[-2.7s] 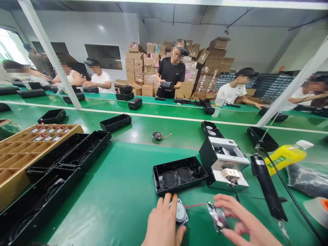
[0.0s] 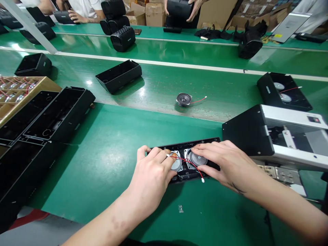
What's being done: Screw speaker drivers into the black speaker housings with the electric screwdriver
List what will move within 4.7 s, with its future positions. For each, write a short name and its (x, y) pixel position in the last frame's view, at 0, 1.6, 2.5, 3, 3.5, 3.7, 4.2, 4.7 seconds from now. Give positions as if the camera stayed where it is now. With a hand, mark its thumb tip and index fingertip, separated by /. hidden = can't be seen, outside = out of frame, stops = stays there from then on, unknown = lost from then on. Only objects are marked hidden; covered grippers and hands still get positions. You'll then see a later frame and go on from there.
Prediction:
silver speaker driver with red wire: (175, 162) hidden hidden hidden hidden (181, 173) (182, 181) (183, 183)
silver speaker driver with red wire: (197, 158) (198, 155) (198, 155) (199, 169) (200, 182) (201, 185) (205, 188) (205, 189)
black speaker housing: (187, 162) (182, 156) (183, 156) (183, 167) (184, 177) (184, 180) (187, 182) (190, 184)
black electric screwdriver: hidden hidden hidden (325, 205) outside outside outside outside
left hand: (172, 171)/(176, 161) (193, 160)/(196, 149) (196, 160)/(197, 146) unknown

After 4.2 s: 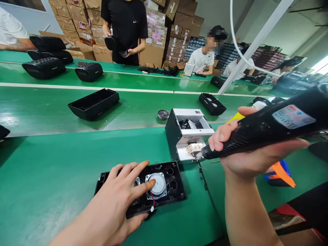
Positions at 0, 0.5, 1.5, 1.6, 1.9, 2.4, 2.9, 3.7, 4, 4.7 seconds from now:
black electric screwdriver: (266, 128) (238, 127) (196, 127) (195, 127) (189, 130) (185, 138) (297, 125) hidden hidden (151, 140)
left hand: (138, 205)/(155, 183) (143, 209)/(155, 186) (142, 205)/(156, 184) (141, 205)/(156, 184) (141, 204)/(155, 183) (141, 204)/(157, 181) (136, 209)/(151, 186) (142, 217)/(153, 186) (138, 216)/(153, 186) (138, 221)/(151, 187)

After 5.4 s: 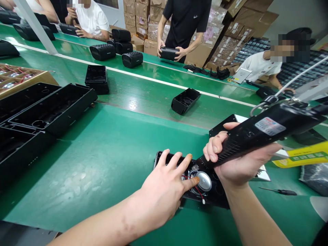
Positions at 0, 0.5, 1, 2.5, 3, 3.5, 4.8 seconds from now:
black electric screwdriver: (254, 135) (248, 141) hidden outside outside outside outside
left hand: (181, 203)/(198, 178) (184, 204)/(199, 179) (164, 187)/(181, 171) (170, 194)/(183, 168) (294, 230)/(280, 210) (260, 212)/(260, 213) (170, 193)/(181, 177)
right hand: (296, 145)/(224, 128) (287, 151)/(218, 130) unknown

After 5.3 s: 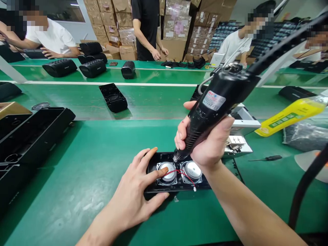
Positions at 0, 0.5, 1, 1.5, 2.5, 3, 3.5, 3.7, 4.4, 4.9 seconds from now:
black electric screwdriver: (210, 111) (205, 114) (205, 114) (194, 121) outside outside (250, 107) (186, 106) (161, 120) (162, 120)
right hand: (235, 113)/(185, 106) (226, 117)/(182, 109) (229, 116)/(183, 107) (213, 121)/(176, 117) unknown

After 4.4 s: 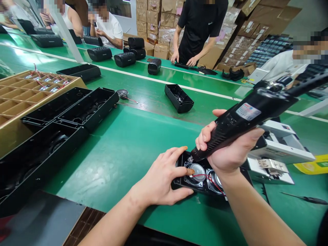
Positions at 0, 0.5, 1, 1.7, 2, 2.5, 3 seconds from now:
silver speaker driver with red wire: (195, 175) (196, 174) (195, 173) (189, 170) hidden hidden hidden
silver speaker driver with red wire: (217, 182) (217, 182) (217, 182) (217, 182) (209, 174) (206, 173) (207, 175)
black speaker housing: (209, 180) (210, 179) (210, 179) (202, 174) stops
black electric screwdriver: (238, 123) (235, 124) (227, 127) outside outside outside outside
left hand: (191, 193)/(193, 175) (191, 192)/(195, 175) (188, 191)/(194, 174) (174, 179)/(185, 157) (213, 197)/(226, 171) (203, 189)/(217, 179) (206, 192)/(217, 180)
right hand: (269, 126)/(214, 114) (265, 129)/(209, 119) (253, 131)/(204, 122) unknown

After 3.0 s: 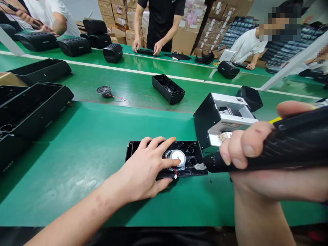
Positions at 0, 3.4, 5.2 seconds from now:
black electric screwdriver: (277, 145) (204, 150) hidden
left hand: (169, 178)/(179, 164) (161, 181)/(172, 162) (162, 183)/(172, 162)

